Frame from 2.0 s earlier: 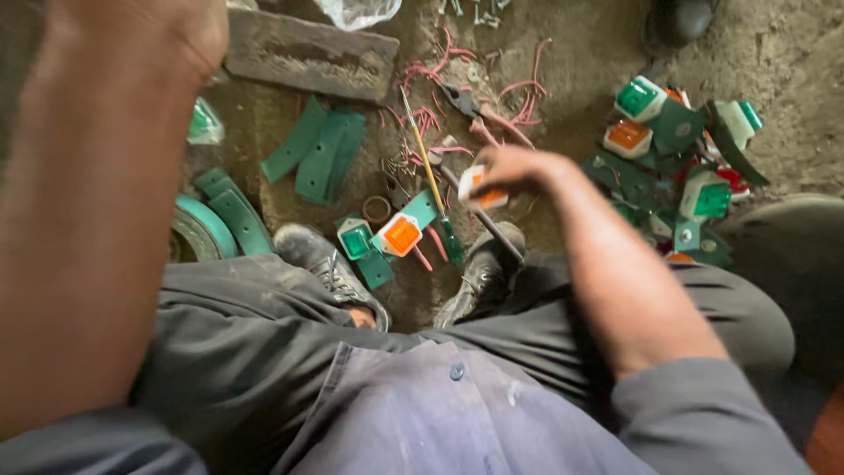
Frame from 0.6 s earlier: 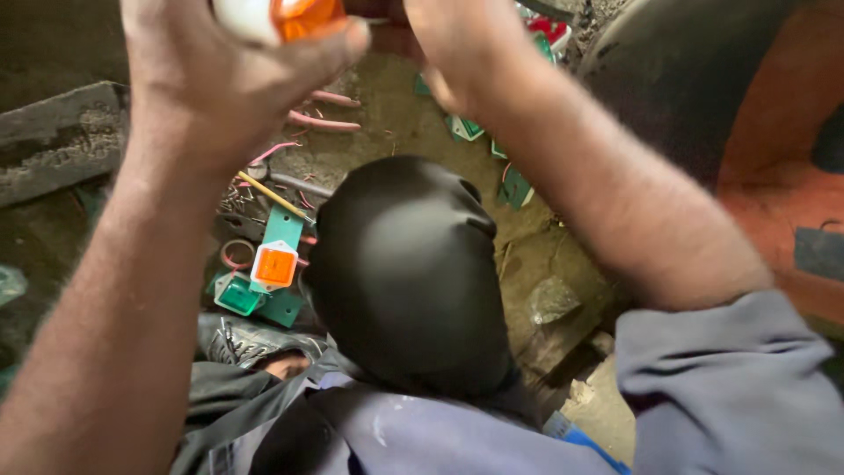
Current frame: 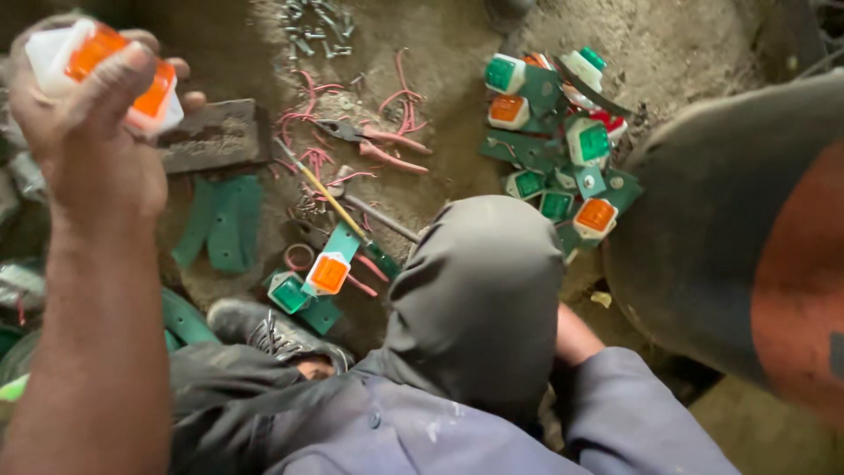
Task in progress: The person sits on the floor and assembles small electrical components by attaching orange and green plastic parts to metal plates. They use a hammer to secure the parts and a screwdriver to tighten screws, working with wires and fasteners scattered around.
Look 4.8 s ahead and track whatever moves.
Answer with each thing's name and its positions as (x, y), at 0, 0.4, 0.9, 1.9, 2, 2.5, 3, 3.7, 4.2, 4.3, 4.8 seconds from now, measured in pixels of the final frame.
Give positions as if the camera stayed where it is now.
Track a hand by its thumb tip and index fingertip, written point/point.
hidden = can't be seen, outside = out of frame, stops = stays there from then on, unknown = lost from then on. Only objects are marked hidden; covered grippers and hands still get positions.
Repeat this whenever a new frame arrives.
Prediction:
orange marker light with white base: (108, 74) (24, 94) (231, 91) (240, 116) (239, 119) (206, 158) outside outside outside outside hidden
green mounting plate with holes: (233, 224) (233, 224) (233, 224) (233, 224) (233, 224) (233, 224) (233, 224) (233, 224) (194, 238) (168, 222) (180, 190)
left hand: (145, 66)/(101, 43) (7, 67)/(5, 57) (189, 76)/(231, 55) (215, 89)/(189, 39) (223, 93)/(207, 59) (113, 111)/(141, 107) outside outside outside outside (140, 232)/(138, 234)
right hand: (493, 233)/(500, 230) (498, 231)/(507, 223) (336, 162)/(290, 31) (246, 83)/(206, 93) (246, 87)/(203, 104) (228, 110)/(193, 141) (258, 208)/(271, 202) (248, 242)/(218, 239) (207, 230)/(167, 203) (180, 200)/(157, 174) (183, 155)/(144, 152)

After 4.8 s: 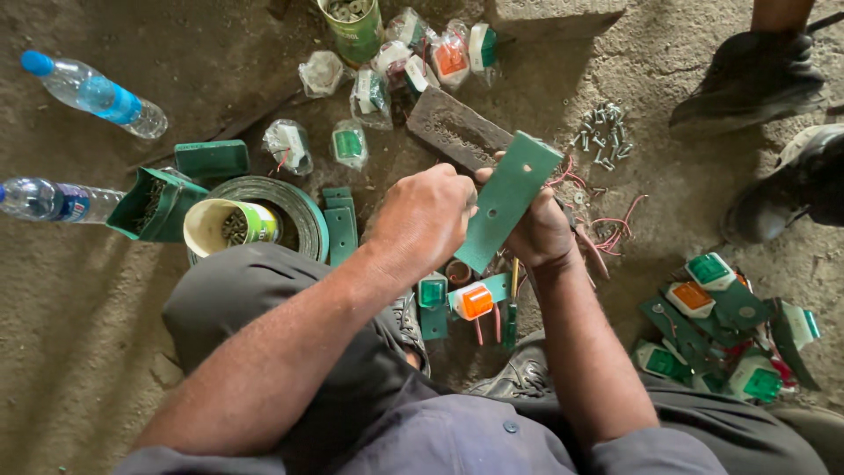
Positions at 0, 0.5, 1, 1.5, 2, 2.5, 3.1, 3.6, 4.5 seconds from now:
orange marker light with white base: hidden hidden hidden (465, 226) (458, 230) (482, 216) (511, 199) (487, 169) (488, 156)
green mounting plate with holes: (508, 201) (515, 206) (522, 206) (499, 174) (493, 181) (536, 237) (551, 208) (524, 191) (553, 218)
left hand: (474, 211)/(465, 208) (473, 214)/(469, 212) (474, 208)/(471, 204) (455, 185)/(464, 164) (469, 188)/(459, 145) (469, 221)/(517, 177) (527, 243)/(508, 182) (491, 177)/(484, 142) (492, 170)/(483, 134)
right hand: (545, 190)/(500, 156) (529, 192)/(488, 159) (532, 193)/(489, 159) (495, 179)/(482, 158) (484, 192)/(488, 178) (554, 153)/(550, 156) (550, 153)/(553, 148) (506, 167)/(502, 161) (469, 197)/(537, 123)

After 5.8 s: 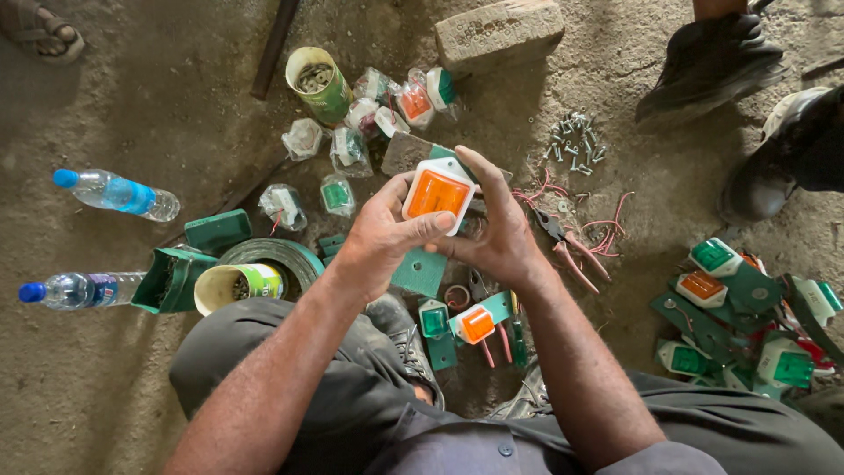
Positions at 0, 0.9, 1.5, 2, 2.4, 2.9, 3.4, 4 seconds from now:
orange marker light with white base: (438, 197) (444, 198) (430, 156) (428, 191) (430, 198) stops
green mounting plate with holes: (430, 235) (431, 238) (428, 193) (426, 217) (425, 222) stops
screwdriver with yellow shaft and green handle: (516, 317) (516, 317) (516, 317) (519, 270) (539, 262) (562, 251) (521, 283) (521, 283)
left hand: (444, 219)/(443, 179) (451, 218)/(446, 177) (436, 168)/(431, 147) (434, 189)/(428, 192) (436, 200)/(437, 202) (436, 200)/(425, 201) stops
right hand: (427, 252)/(466, 150) (427, 236)/(465, 155) (622, 149)/(596, 135) (508, 270)/(522, 261) (536, 256)/(541, 245) (562, 253)/(565, 241) (522, 266)/(514, 260) (516, 263)/(515, 260)

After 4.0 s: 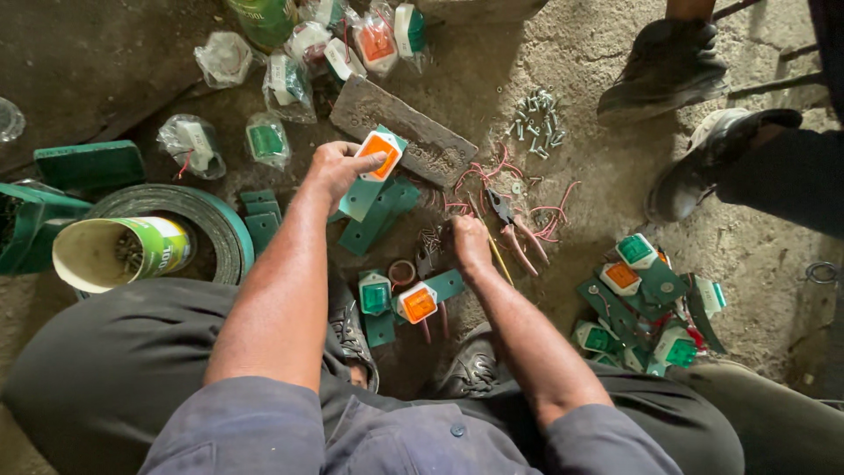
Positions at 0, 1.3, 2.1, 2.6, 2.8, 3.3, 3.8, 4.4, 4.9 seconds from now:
small ball-peen hammer: (483, 288) (483, 288) (483, 288) (483, 288) (483, 288) (488, 277) (485, 234) (428, 166) (410, 155)
right hand: (454, 232)/(453, 229) (393, 137)/(387, 129) (395, 140)/(383, 131) (394, 137)/(384, 125) (396, 136)/(390, 113) (490, 261)/(499, 260) (477, 237)/(479, 230) (430, 171)/(432, 149) (418, 160)/(421, 138)

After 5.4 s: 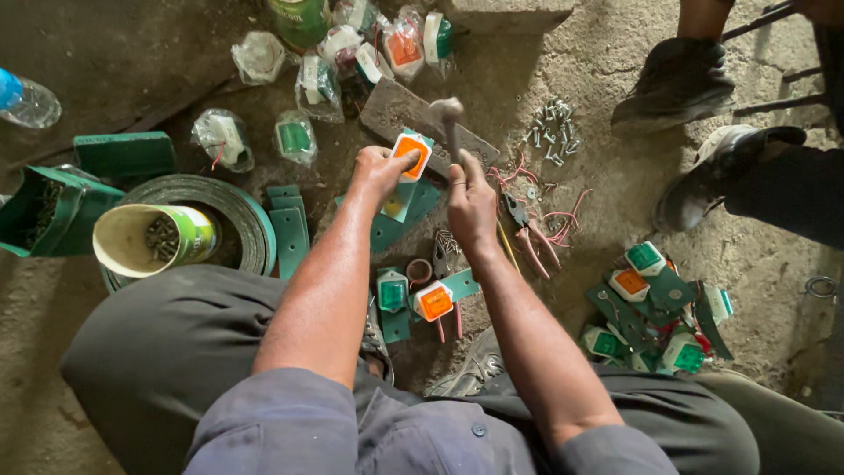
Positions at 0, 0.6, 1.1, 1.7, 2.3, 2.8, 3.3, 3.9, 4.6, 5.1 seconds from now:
orange marker light with white base: (410, 157) (411, 157) (411, 156) (409, 157) (411, 154) (407, 161) (408, 151) (490, 206) (476, 221) (480, 223)
green mounting plate with holes: (402, 186) (402, 189) (403, 190) (401, 187) (404, 185) (400, 191) (403, 182) (465, 223) (456, 239) (459, 242)
small ball-peen hammer: (456, 154) (429, 111) (428, 112) (461, 158) (470, 152) (461, 163) (503, 260) (499, 264) (494, 270) (494, 270)
left hand: (415, 155)/(405, 165) (419, 157)/(396, 163) (419, 156)/(397, 163) (417, 153)/(403, 163) (415, 155)/(405, 164) (415, 154)/(403, 162) (418, 150)/(406, 158) (396, 89)/(380, 69) outside outside
right hand: (452, 167)/(457, 147) (428, 143)/(420, 131) (430, 133)/(429, 108) (460, 174)/(468, 138) (459, 170)/(469, 132) (456, 179)/(464, 151) (492, 263)/(506, 247) (478, 213)/(479, 203) (465, 217)/(464, 214) (466, 221)/(466, 215)

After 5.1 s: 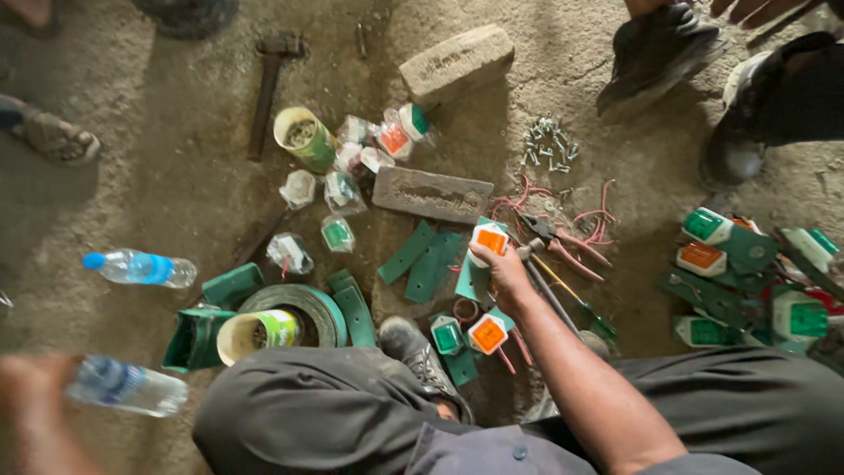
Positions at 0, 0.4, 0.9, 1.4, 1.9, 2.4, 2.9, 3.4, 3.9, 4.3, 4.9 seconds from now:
orange marker light with white base: (489, 243) (487, 244) (486, 244) (477, 241) (461, 258) (454, 229) (450, 225) (459, 227) (460, 228) (463, 231) (440, 231)
green mounting plate with holes: (477, 265) (477, 267) (478, 269) (477, 266) (489, 279) (475, 209) (465, 199) (467, 198) (471, 197) (474, 200) (442, 204)
water bottle with dark blue cap: (119, 384) (146, 184) (461, 70) outside hidden hidden hidden hidden hidden hidden hidden
left hand: (113, 371)/(89, 384) (118, 232)/(98, 232) unknown
right hand: (475, 246)/(477, 241) (472, 248)/(475, 244) (472, 252)/(475, 243) (462, 256)/(473, 239) (490, 252)/(468, 240) (472, 238)/(466, 238) (471, 243)/(469, 214) (449, 256)/(466, 201) (445, 250)/(474, 206) (448, 257)/(470, 203) (511, 278)/(513, 270)

